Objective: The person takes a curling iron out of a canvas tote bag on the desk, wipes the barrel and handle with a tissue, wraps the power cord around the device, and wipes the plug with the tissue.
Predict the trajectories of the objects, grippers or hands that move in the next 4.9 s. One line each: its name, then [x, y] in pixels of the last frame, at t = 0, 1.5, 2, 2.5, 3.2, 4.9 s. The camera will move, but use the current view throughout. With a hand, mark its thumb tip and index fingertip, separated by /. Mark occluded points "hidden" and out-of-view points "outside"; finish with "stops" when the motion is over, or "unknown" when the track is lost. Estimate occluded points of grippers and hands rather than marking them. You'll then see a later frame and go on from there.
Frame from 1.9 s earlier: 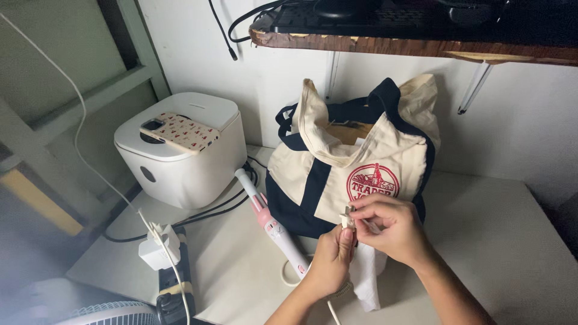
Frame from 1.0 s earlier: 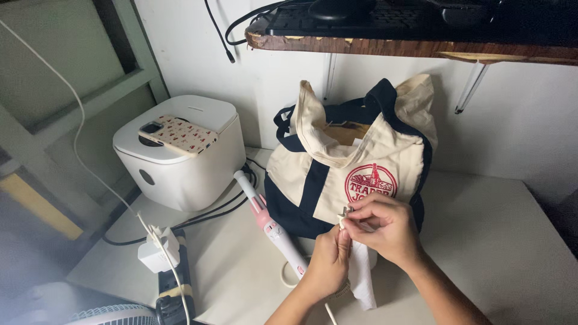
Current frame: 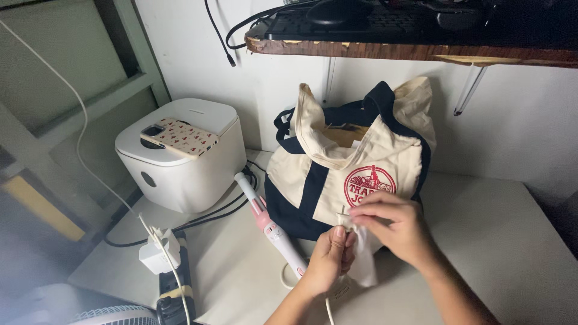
white power plug with cord: [344, 220] [344, 220] [375, 214] [360, 218] [352, 216] [418, 202]
white tissue: [362, 255] [367, 260] [399, 275] [386, 275] [372, 260] [412, 249]
left hand: [340, 226]/[347, 248] [350, 228]/[348, 229] [380, 223]/[386, 221] [365, 223]/[359, 218] [358, 219]/[352, 217] outside
right hand: [358, 219]/[353, 211] [358, 222]/[352, 213] [378, 219]/[384, 208] [366, 215]/[368, 209] [360, 220]/[360, 206] [425, 195]/[429, 186]

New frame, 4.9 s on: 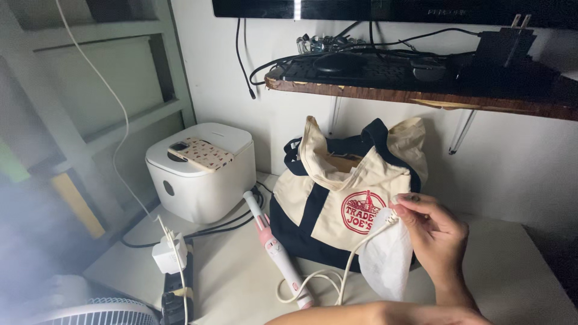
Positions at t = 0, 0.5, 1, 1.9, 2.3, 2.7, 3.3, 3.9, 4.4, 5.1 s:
white power plug with cord: [394, 217] [397, 218] [393, 216] [407, 206] [405, 211] [396, 203] [394, 198] [395, 201] [392, 193] [391, 193]
white tissue: [387, 257] [389, 258] [386, 255] [401, 252] [401, 261] [394, 256] [373, 247] [390, 250] [394, 248] [388, 248]
right hand: [400, 211]/[403, 203] [401, 212]/[405, 204] [397, 209]/[400, 202] [410, 205]/[413, 195] [406, 206]/[412, 201] [404, 208]/[402, 196] [412, 205]/[406, 193] [402, 206]/[407, 194] [412, 204]/[411, 192] [409, 202]/[412, 193]

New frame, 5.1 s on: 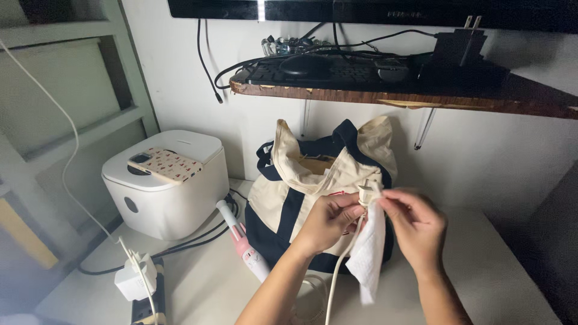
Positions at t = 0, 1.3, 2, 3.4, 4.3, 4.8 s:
white power plug with cord: [366, 195] [364, 189] [375, 195] [372, 201] [376, 206] [372, 213]
white tissue: [368, 251] [369, 241] [382, 251] [369, 256] [376, 262] [368, 266]
left hand: [363, 209]/[373, 198] [356, 197]/[365, 196] [362, 202]/[375, 207] [364, 204]/[379, 209] [363, 207]/[378, 205] [362, 209]/[373, 206]
right hand: [384, 202]/[386, 193] [388, 202]/[391, 193] [399, 201]/[402, 192] [387, 211]/[387, 204] [399, 203]/[395, 196] [391, 212]/[382, 203]

